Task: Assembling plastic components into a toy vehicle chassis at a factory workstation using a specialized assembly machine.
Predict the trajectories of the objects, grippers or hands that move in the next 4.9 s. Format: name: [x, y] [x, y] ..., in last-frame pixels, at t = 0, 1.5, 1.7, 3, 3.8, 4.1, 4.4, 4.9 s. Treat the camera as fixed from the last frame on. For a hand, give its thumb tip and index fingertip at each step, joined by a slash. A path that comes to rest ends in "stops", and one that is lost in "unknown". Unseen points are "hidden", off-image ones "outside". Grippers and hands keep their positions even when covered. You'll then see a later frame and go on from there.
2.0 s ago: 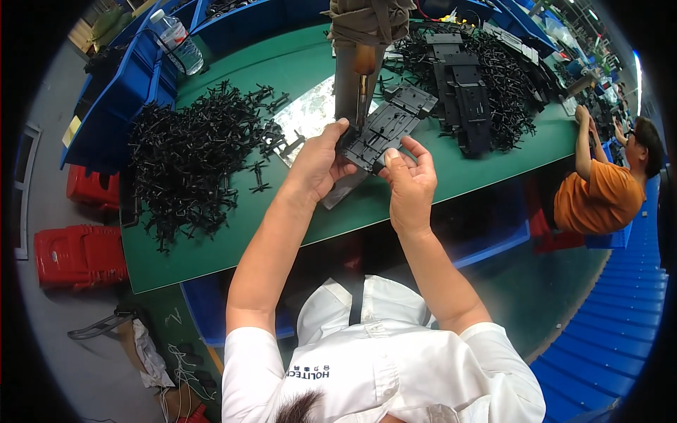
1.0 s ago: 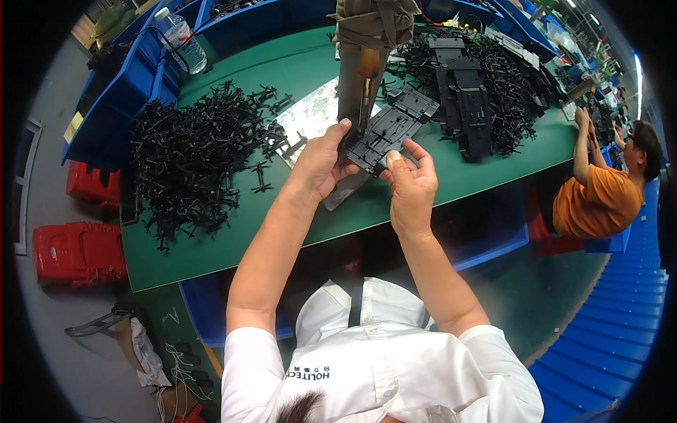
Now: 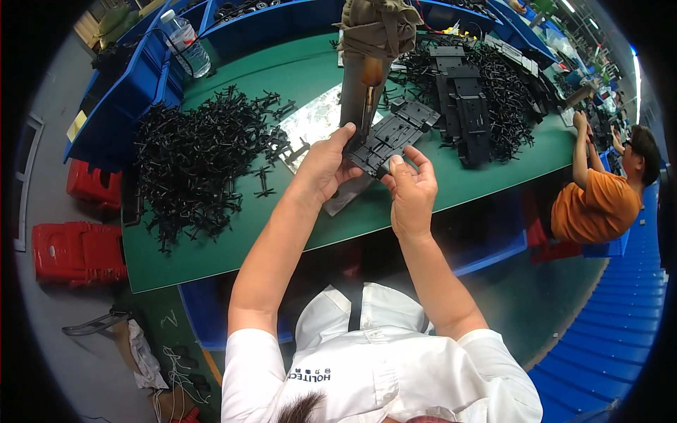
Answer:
black plastic toy car chassis: [391, 137] [387, 143] [385, 142] [323, 230] [334, 177] [331, 162] [330, 153] [328, 142]
left hand: [351, 125]/[361, 137] [346, 128]/[358, 142] [343, 130]/[356, 143] [326, 284]/[335, 264] [358, 214]/[363, 205] [358, 190]/[362, 185] [359, 175]/[360, 173] [357, 164]/[357, 162]
right hand: [397, 158]/[405, 149] [395, 163]/[401, 152] [393, 164]/[399, 152] [375, 249]/[365, 234] [393, 168]/[384, 177] [386, 153]/[382, 166] [386, 143]/[383, 156] [382, 131]/[378, 143]

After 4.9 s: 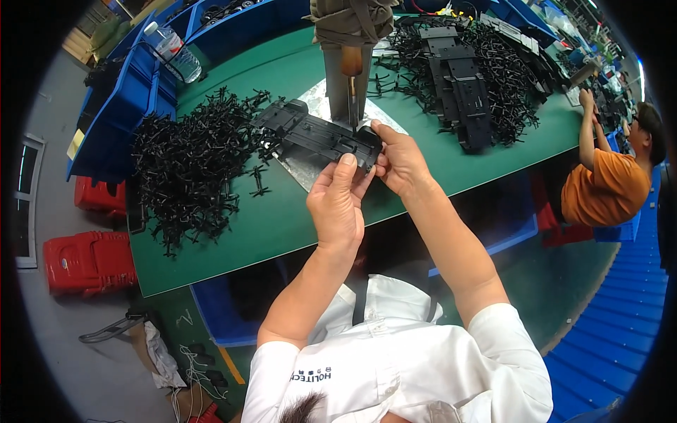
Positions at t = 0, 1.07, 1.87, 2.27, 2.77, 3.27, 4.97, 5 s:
black plastic toy car chassis: [318, 136] [314, 133] [314, 133] [314, 133] [313, 133] [313, 132] [313, 161] [313, 166]

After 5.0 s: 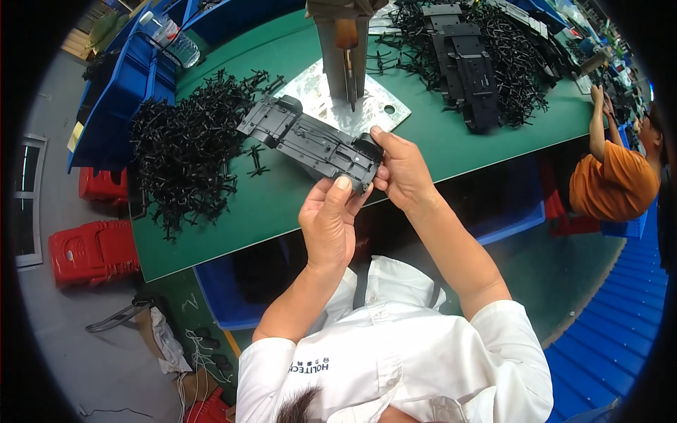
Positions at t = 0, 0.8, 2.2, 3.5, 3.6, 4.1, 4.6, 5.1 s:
black plastic toy car chassis: [311, 144] [289, 199] [240, 298] [246, 292] [242, 295] hidden hidden hidden
left hand: [344, 178]/[347, 171] [325, 257]/[327, 233] [279, 334]/[274, 316] [266, 305]/[264, 301] [258, 301]/[258, 298] [194, 262]/[174, 265] [185, 218]/[177, 215] [173, 221]/[174, 212]
right hand: [377, 126]/[373, 143] [369, 188]/[361, 205] [289, 279]/[281, 273] [334, 251]/[328, 251] [336, 249]/[331, 250] [358, 243]/[353, 246] [461, 224]/[455, 220] [462, 222]/[457, 223]

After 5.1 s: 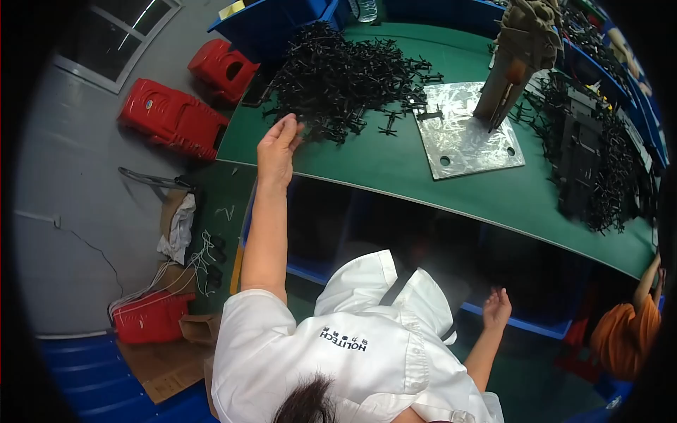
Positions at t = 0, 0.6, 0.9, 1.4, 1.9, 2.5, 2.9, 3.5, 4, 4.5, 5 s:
black plastic toy car chassis: [583, 164] [583, 164] [583, 164] [583, 147] [610, 174] [541, 238] [522, 241] [512, 241] [510, 241] [512, 237] [514, 234]
small black plastic axle piece: [299, 129] [496, 236] [506, 252] [457, 271] [451, 270] [477, 251] [479, 245] [475, 262] [477, 268] stops
left hand: [294, 119]/[296, 115] [483, 233]/[494, 216] [499, 250]/[509, 236] [453, 279]/[456, 270] [446, 277]/[451, 271] [464, 262]/[474, 253] [467, 253]/[474, 242] [468, 257]/[476, 248] [469, 258]/[480, 246] [472, 258]/[480, 249] [470, 258]/[474, 245]
right hand: [505, 289]/[500, 288] [497, 293]/[492, 296] [552, 269]/[556, 271] [567, 168]/[596, 162] [616, 179]/[606, 171] [548, 246]/[546, 242] [532, 243]/[530, 240] [523, 242]/[520, 238] [519, 240]/[516, 237] unknown

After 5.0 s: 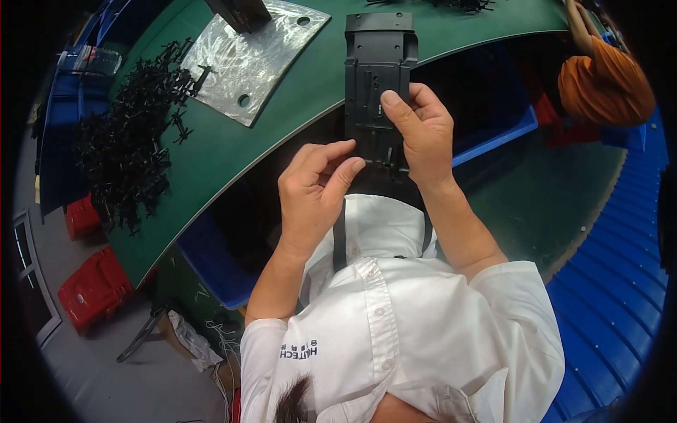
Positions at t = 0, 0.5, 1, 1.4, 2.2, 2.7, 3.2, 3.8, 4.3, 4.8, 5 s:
black plastic toy car chassis: [379, 95] [375, 92] [373, 96] [377, 101] [368, 105] [394, 90] [403, 90] [415, 92] [402, 96] [425, 110] [447, 118]
small black plastic axle piece: [377, 163] [371, 163] [368, 160] [380, 156] [377, 146] [410, 162] [418, 172] [418, 177] [407, 176] [435, 159] [446, 152]
left hand: [358, 163]/[350, 147] [352, 163]/[344, 147] [352, 159]/[330, 132] [359, 152]/[351, 136] [355, 140]/[347, 128] [394, 157]/[372, 131] [410, 179]/[382, 142] [407, 185]/[378, 145] [397, 182]/[374, 147] [413, 144]/[399, 130] [422, 137]/[415, 134]
right hand: [389, 95]/[386, 93] [387, 96]/[384, 92] [385, 91]/[381, 91] [393, 89]/[384, 86] [393, 128]/[377, 95] [432, 139]/[413, 83] [437, 156]/[415, 93] [436, 166]/[409, 96] [426, 165]/[402, 100] [476, 180]/[467, 169] [472, 198]/[473, 169]

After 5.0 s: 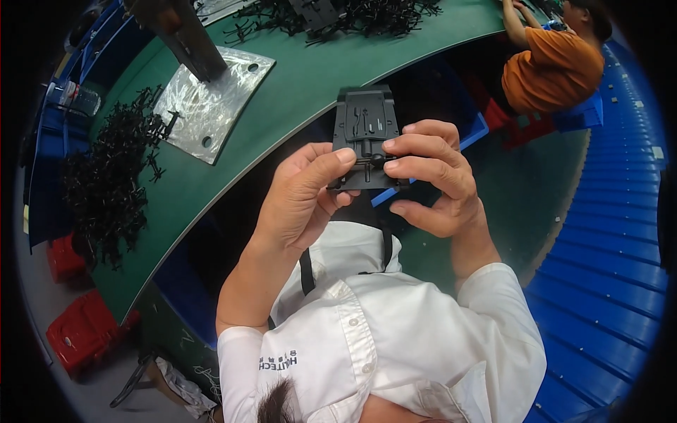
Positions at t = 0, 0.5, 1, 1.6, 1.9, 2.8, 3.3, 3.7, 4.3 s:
black plastic toy car chassis: [366, 132] [382, 171] [360, 175] [354, 199] [348, 217] [344, 224] stops
small black plastic axle piece: [370, 161] [373, 154] [354, 163] hidden hidden hidden hidden hidden hidden
left hand: [346, 151]/[345, 152] [348, 146]/[362, 167] [333, 159]/[343, 164] [307, 161]/[331, 161] [299, 162]/[324, 171] [299, 173]/[322, 187] [302, 175]/[321, 189] [305, 180]/[322, 192] [303, 191]/[319, 189]
right hand: [403, 197]/[393, 170] [395, 187]/[394, 150] [375, 181]/[370, 154] [363, 152]/[351, 146] [356, 158]/[346, 158] [351, 164]/[347, 175] stops

